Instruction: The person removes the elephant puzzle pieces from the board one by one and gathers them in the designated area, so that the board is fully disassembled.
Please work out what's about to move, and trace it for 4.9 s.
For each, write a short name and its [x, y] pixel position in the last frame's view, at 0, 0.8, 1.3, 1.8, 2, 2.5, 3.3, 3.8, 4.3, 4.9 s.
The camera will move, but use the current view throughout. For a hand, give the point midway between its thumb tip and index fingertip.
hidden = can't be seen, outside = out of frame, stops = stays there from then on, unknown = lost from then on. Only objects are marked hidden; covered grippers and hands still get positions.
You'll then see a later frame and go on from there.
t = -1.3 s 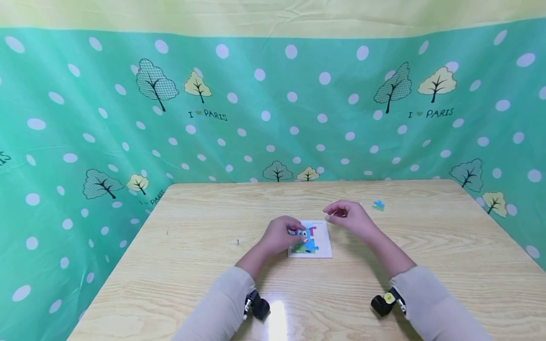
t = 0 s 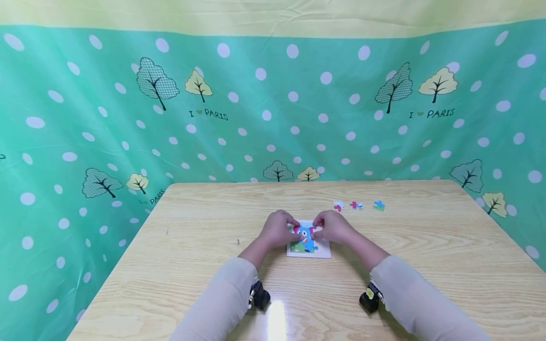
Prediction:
pale blue puzzle piece with pink tabs: [306, 224] [307, 225] [308, 225] [313, 224] [317, 222] [329, 219] [342, 217] stops
right hand: [311, 234] [311, 233] [314, 229] [321, 226] [325, 225] [336, 223] [349, 220] [349, 222] [348, 220] [339, 216]

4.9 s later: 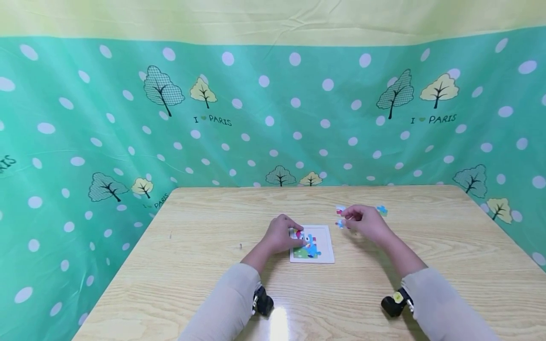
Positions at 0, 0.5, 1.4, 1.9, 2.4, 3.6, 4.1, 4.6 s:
left hand: [302, 238] [302, 238] [302, 238] [300, 241] [298, 247] stops
right hand: [341, 220] [329, 222] [309, 242] [309, 244] [309, 245] [311, 238] stops

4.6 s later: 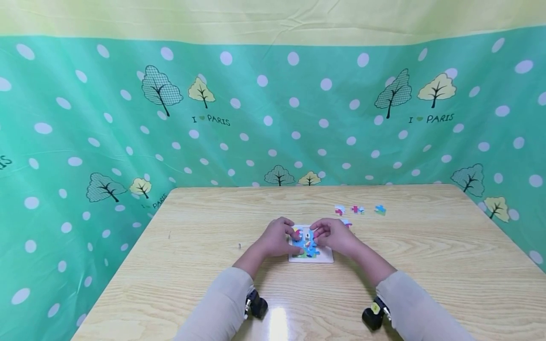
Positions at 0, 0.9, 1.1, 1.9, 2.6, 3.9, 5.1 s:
blue puzzle piece with elephant eye: [308, 236] [325, 234] [329, 232] [348, 226] [362, 220] [361, 223] hidden
right hand: [311, 238] [326, 232] [330, 231] [349, 225] [364, 222] [364, 221] [345, 222]

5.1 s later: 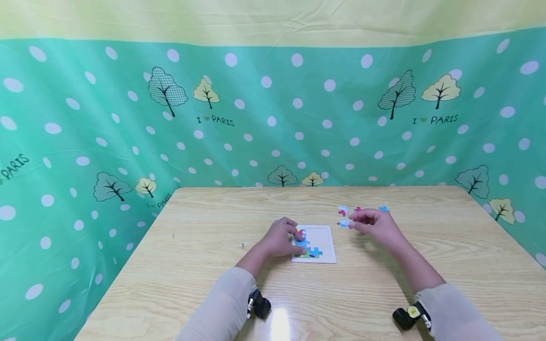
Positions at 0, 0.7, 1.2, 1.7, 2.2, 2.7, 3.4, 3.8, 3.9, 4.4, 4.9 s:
blue and green puzzle piece: [314, 253] [314, 253] [314, 253] [315, 253] [316, 252] [315, 253] [316, 250] [319, 244] [321, 242] [334, 237] [354, 231]
right hand: [348, 222] [323, 242] [315, 255] [314, 255] [316, 256] [316, 256] [319, 249] [322, 243] [324, 242] [338, 236] [357, 232]

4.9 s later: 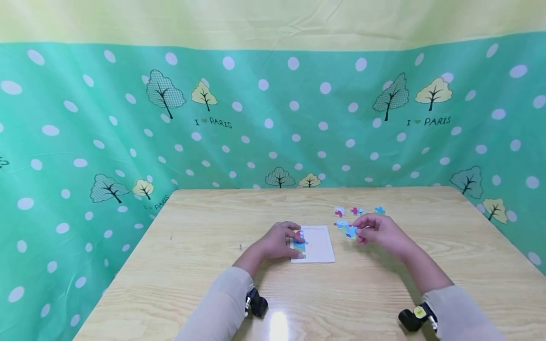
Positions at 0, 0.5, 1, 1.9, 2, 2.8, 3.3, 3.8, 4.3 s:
blue and green puzzle piece: [351, 231] [366, 227] [378, 224] [384, 224] stops
right hand: [353, 232] [368, 226] [381, 223] [385, 225] [385, 225] [386, 226] [379, 217] [366, 215] [350, 219]

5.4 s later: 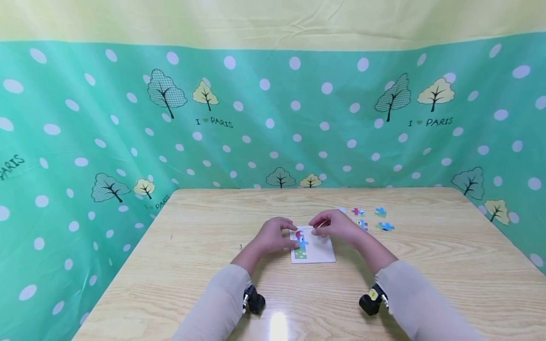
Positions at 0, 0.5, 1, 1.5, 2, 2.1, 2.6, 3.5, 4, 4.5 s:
yellow and pink corner puzzle piece: [298, 233] [298, 233] [298, 233] [298, 233] [298, 232] [299, 232] [304, 231] [320, 227] [328, 228] [340, 229]
right hand: [309, 230] [303, 238] [301, 241] [301, 241] [301, 239] [301, 238] [306, 234] [323, 232] [331, 234] [343, 236]

